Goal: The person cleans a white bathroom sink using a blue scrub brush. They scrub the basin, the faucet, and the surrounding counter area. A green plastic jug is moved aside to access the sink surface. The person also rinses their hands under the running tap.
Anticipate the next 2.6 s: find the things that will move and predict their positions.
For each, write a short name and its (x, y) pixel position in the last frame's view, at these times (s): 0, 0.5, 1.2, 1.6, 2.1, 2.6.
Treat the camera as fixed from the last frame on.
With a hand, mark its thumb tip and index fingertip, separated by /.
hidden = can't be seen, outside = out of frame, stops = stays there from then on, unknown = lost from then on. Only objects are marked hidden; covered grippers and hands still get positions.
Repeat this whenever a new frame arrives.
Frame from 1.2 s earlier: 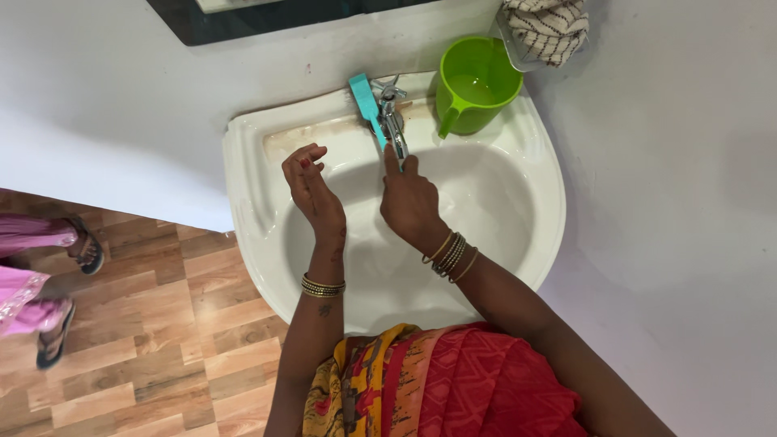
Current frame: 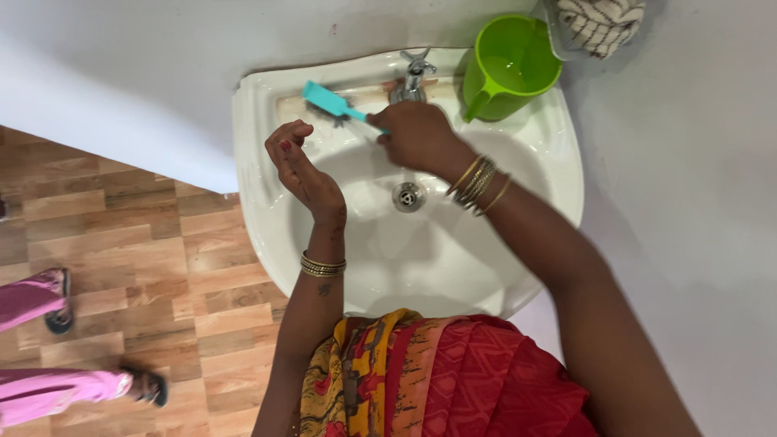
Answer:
turquoise scrub brush: (348, 112) (310, 121) (391, 160) (408, 177) (432, 168) (449, 164)
left hand: (283, 142)/(308, 129) (279, 140)/(304, 128) (279, 139)/(298, 130) (286, 138)/(303, 131) (287, 138)/(306, 133) (395, 149)/(400, 142)
right hand: (386, 140)/(375, 122) (348, 157)/(334, 134) (419, 216)/(409, 184) (451, 216)/(436, 190) (474, 197)/(461, 179) (482, 197)/(472, 176)

